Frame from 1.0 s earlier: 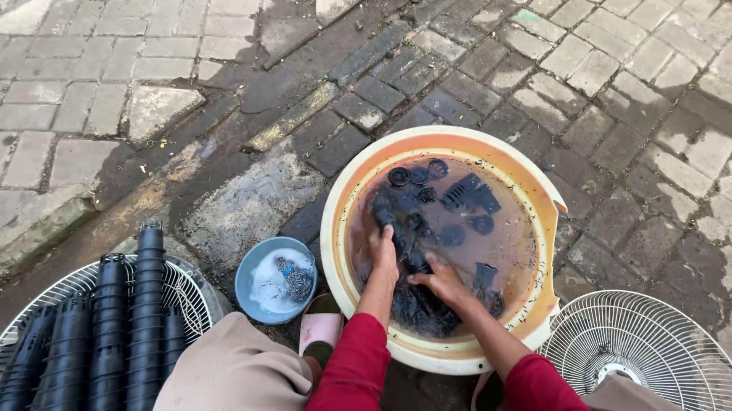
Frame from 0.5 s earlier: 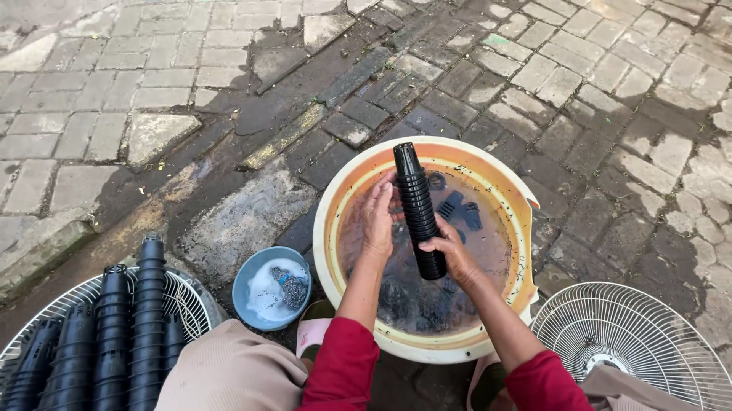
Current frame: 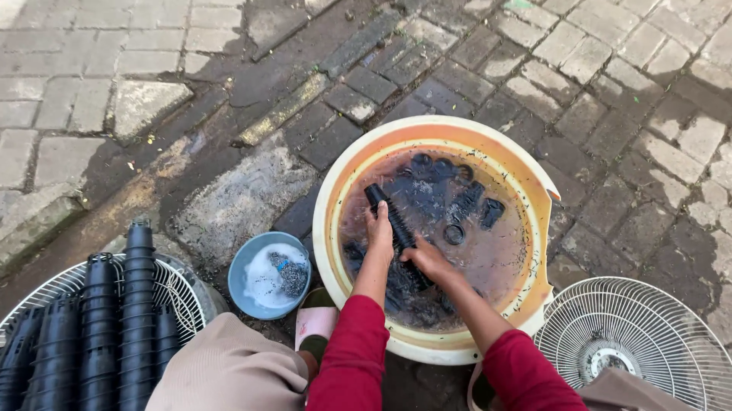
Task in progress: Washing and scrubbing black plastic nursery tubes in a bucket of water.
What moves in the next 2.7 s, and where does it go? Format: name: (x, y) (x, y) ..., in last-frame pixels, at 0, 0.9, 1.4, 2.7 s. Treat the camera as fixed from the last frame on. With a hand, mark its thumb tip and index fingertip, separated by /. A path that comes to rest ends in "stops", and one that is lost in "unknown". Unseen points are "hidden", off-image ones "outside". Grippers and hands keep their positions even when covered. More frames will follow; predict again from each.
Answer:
long stack of black nursery tubes: (397, 235) (444, 161) (409, 208) (416, 216)
short stack of black nursery tubes: hidden hidden (484, 229) (478, 143)
left hand: (383, 202)/(379, 203) (434, 191)/(425, 159) (424, 229)/(414, 213) (428, 242)/(418, 225)
right hand: (405, 257)/(407, 238) (432, 208)/(439, 161) (491, 213)/(507, 204) (458, 163)/(492, 112)

